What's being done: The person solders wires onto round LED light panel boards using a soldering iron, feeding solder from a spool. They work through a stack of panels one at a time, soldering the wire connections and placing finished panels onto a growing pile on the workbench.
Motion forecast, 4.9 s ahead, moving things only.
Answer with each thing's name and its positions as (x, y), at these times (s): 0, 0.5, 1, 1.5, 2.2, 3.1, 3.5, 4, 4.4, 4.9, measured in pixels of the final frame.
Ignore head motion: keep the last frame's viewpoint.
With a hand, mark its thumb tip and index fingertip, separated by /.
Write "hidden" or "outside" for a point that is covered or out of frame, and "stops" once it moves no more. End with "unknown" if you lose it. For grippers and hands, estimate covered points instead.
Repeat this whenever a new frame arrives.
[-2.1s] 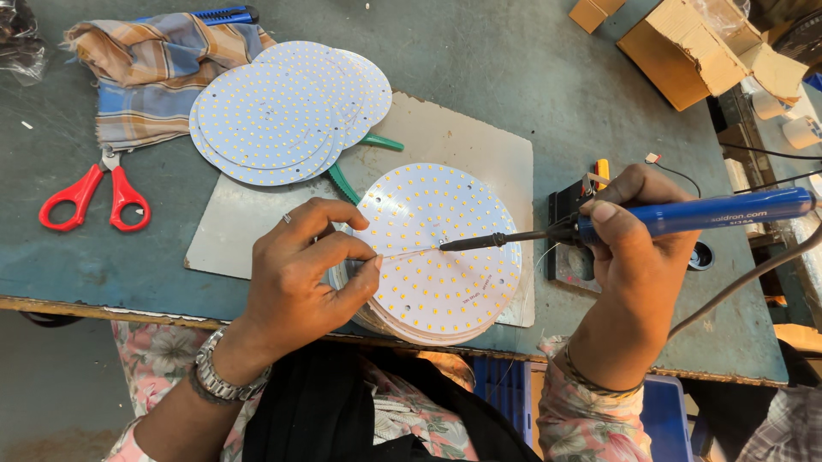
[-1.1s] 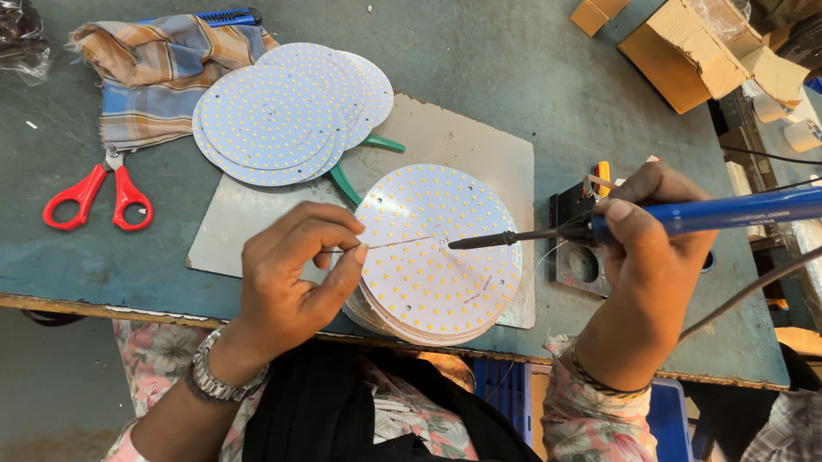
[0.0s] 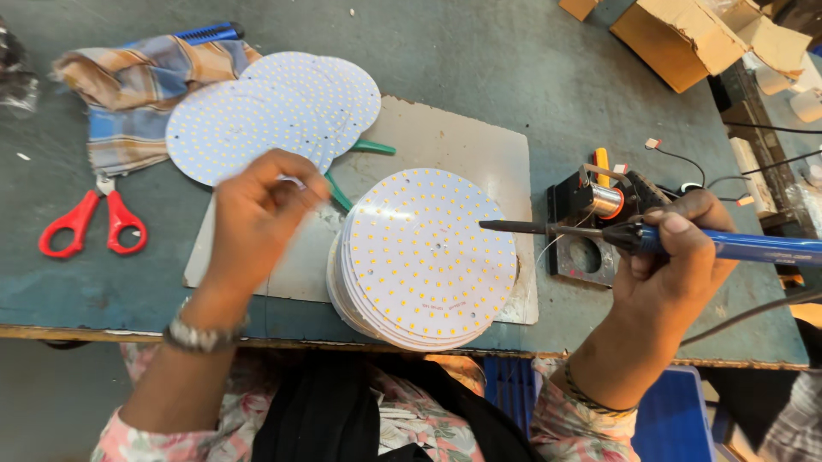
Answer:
blue soldering iron: (658, 240) (635, 241) (630, 234) (638, 234) (622, 230) (653, 239) (667, 243) (653, 253) (623, 246) (611, 243)
piece of solder wire: (317, 250) (404, 249) (409, 250) (404, 248) (405, 253) (330, 267) (180, 216) (259, 282) (311, 275) (401, 263)
round LED panel: (433, 252) (433, 252) (433, 252) (433, 252) (433, 252) (428, 257) (334, 239) (248, 99) (249, 110) (249, 110)
left hand: (316, 187)/(313, 186) (394, 255)/(382, 251) (397, 257)/(383, 251) (393, 256)/(380, 251) (391, 259)/(380, 256) (320, 270)/(330, 256) (190, 227)/(200, 223) (260, 101)/(262, 109) (385, 249)/(378, 243) (386, 273)/(377, 270)
right hand: (681, 220)/(667, 230) (631, 222)/(630, 229) (615, 215)/(619, 222) (631, 215)/(636, 220) (598, 213)/(600, 225) (675, 223)/(668, 220) (707, 229)/(682, 243) (686, 241)/(664, 257) (638, 228)/(625, 242) (604, 225)/(600, 235)

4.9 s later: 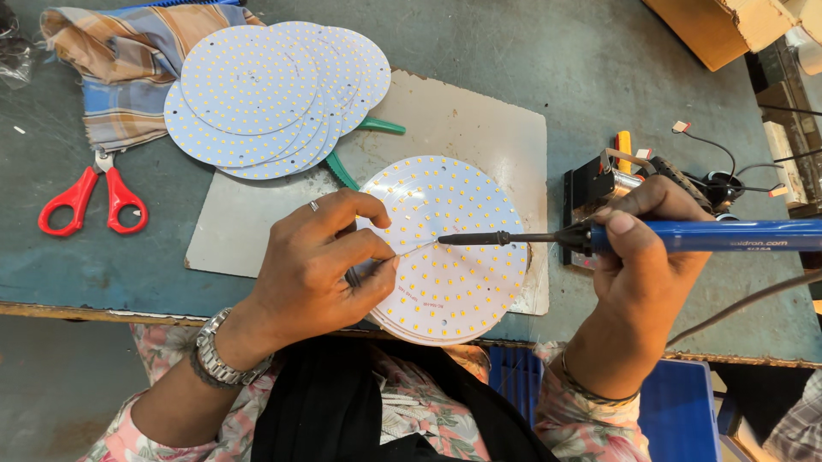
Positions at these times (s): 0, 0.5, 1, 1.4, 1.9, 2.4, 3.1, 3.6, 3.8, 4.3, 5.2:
blue soldering iron: (632, 237) (625, 229) (648, 232) (645, 233) (641, 232) (646, 236) (696, 266) (690, 275) (687, 272) (696, 271) (531, 303)
piece of solder wire: (406, 252) (409, 252) (414, 250) (425, 257) (428, 255) (356, 237) (290, 252) (291, 238) (283, 241) (207, 218) (454, 320)
round LED panel: (442, 246) (442, 246) (442, 246) (442, 246) (442, 246) (442, 246) (394, 256) (402, 252) (378, 253) (229, 7) (243, 72)
left hand: (390, 261)/(380, 258) (394, 259)/(382, 257) (398, 258)/(389, 253) (414, 270)/(404, 261) (416, 268)/(404, 261) (341, 246)/(344, 234) (267, 263)/(279, 252) (278, 247)/(287, 239) (255, 245)/(263, 241) (174, 12)/(181, 27) (446, 326)/(440, 319)
right hand: (626, 218)/(621, 228) (609, 210)/(611, 220) (663, 217)/(669, 208) (630, 213)/(632, 219) (622, 212)/(625, 226) (623, 220)/(623, 231) (758, 264)/(716, 287) (735, 273)/(703, 288) (732, 272)/(708, 277) (749, 277)/(710, 279) (455, 335)/(509, 318)

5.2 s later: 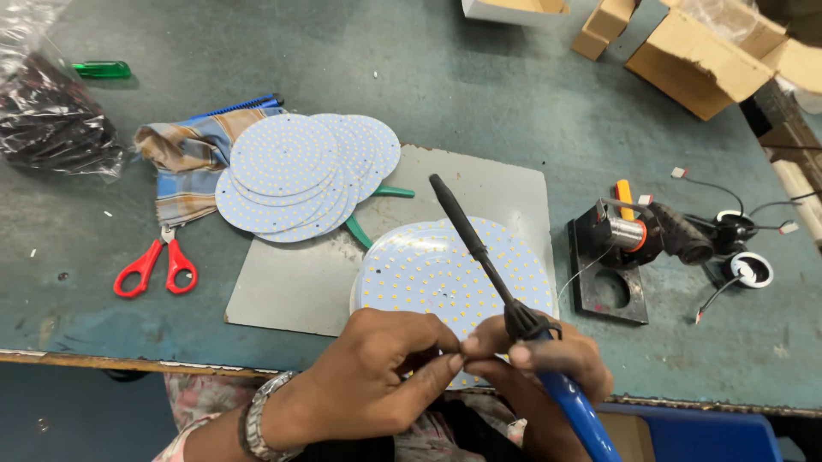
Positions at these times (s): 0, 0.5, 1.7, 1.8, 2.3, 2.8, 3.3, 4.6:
blue soldering iron: (533, 336) (522, 321) (636, 283) (663, 290) (656, 285) (631, 270) (623, 266) (644, 274)
piece of solder wire: (462, 355) (425, 338) (387, 305) (405, 324) (404, 331) (413, 320) (416, 318) (435, 318)
left hand: (455, 362)/(450, 356) (373, 331)/(373, 336) (368, 308)/(358, 299) (380, 339)/(370, 330) (386, 341)/(372, 339) (398, 326)/(382, 329) (401, 324)/(386, 324) (425, 325)/(411, 320)
right hand: (466, 372)/(512, 350) (472, 344)/(504, 335) (642, 324)/(650, 259) (686, 342)/(680, 271) (707, 266)/(677, 275) (633, 249)/(632, 243) (619, 241)/(620, 232) (646, 253)/(663, 240)

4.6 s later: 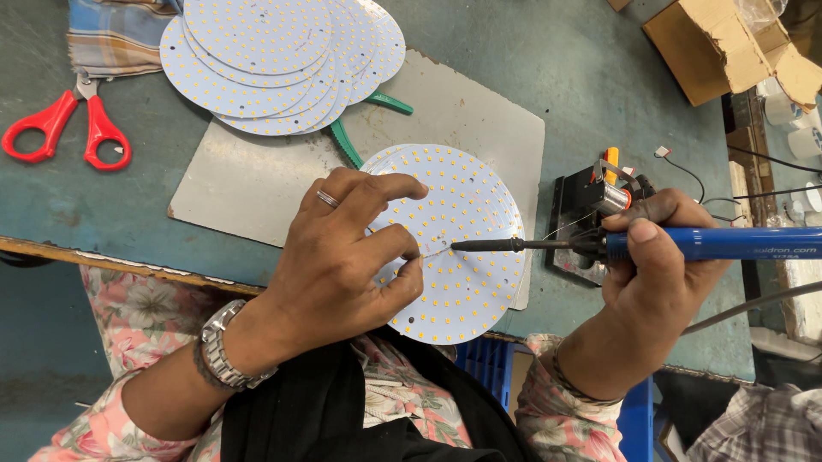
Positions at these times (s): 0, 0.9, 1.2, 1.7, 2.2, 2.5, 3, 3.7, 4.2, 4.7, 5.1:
blue soldering iron: (640, 245) (665, 246) (653, 243) (637, 241) (633, 236) (635, 224) (630, 198) (623, 185) (630, 191) (637, 208) (654, 224)
piece of solder wire: (429, 255) (190, 221) (229, 225) (402, 225) (424, 234) (428, 234) (429, 237) (430, 237) (435, 235) (438, 232) (422, 238)
round LED panel: (441, 244) (333, 221) outside (242, 72) stops
left hand: (416, 261)/(403, 254) (162, 226)/(171, 218) outside/(187, 10) (373, 227)/(362, 217) (409, 240)/(395, 236) (414, 240)/(398, 234) (414, 241)/(398, 238) (412, 245)/(398, 242) (416, 242)/(406, 243) (418, 242)/(407, 241) (408, 244)/(395, 242)
right hand: (650, 225)/(668, 216) (727, 240)/(690, 250) (696, 239)/(675, 237) (666, 230)/(639, 235) (641, 220)/(644, 207) (631, 209)/(630, 200) (626, 181)/(619, 181) (625, 164)/(620, 162) (634, 171)/(624, 172) (633, 192)/(620, 201) (683, 209)/(666, 209)

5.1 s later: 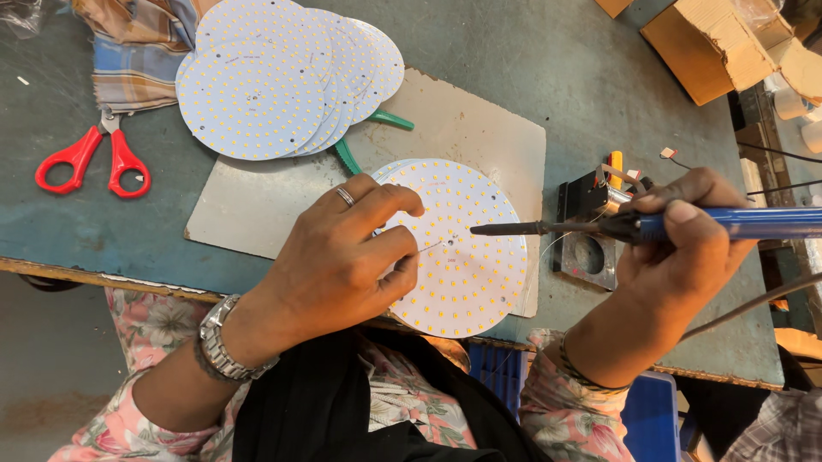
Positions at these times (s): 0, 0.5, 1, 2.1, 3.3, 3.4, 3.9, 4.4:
blue soldering iron: (655, 227) (630, 225) (644, 226) (669, 250) (633, 205) (633, 204) (643, 222) (629, 222)
piece of solder wire: (425, 249) (430, 252) (429, 245) hidden (443, 244) (444, 244) (427, 250) (432, 251)
left hand: (412, 255)/(399, 254) (416, 256)/(403, 255) (409, 258)/(400, 250) (323, 110)/(323, 112) (431, 255)/(417, 252) (433, 255)/(419, 251) (410, 259)/(402, 253) (420, 264)/(411, 258)
right hand: (683, 212)/(666, 212) (627, 213)/(613, 210) (647, 216)/(643, 205) (700, 239)/(673, 245) (627, 191)/(617, 189) (627, 190)/(616, 189) (644, 206)/(636, 204) (627, 207)/(623, 199)

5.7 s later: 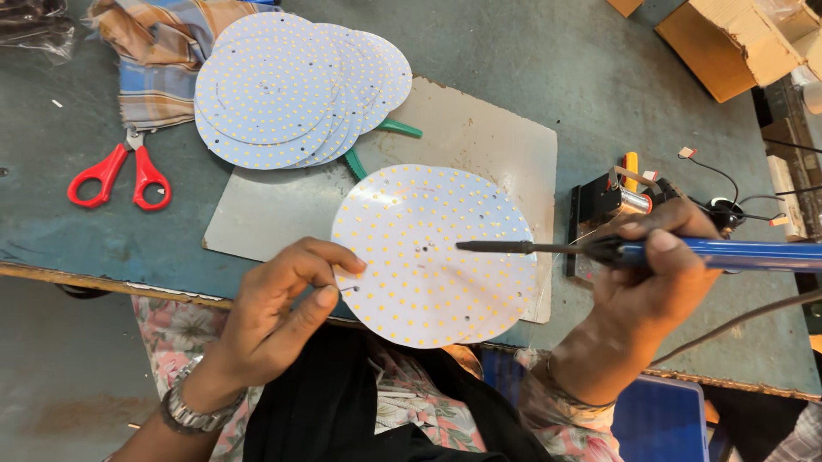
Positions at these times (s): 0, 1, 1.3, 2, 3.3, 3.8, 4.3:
blue soldering iron: (645, 253) (632, 249) (658, 252) (646, 238) hidden hidden (615, 122)
piece of solder wire: (344, 290) (374, 300) (374, 291) hidden hidden (461, 165) (415, 170)
round LED panel: (421, 255) (441, 257) (442, 254) (294, 74) stops
left hand: (328, 294)/(330, 292) (363, 301)/(360, 295) (354, 289)/(354, 287) (317, 95)/(317, 100) (407, 213)/(402, 207) (451, 187)/(441, 182) (373, 185)/(365, 180)
right hand: (670, 240)/(643, 248) (639, 238)/(620, 244) (707, 243)/(672, 255) (667, 282)/(672, 228) unknown

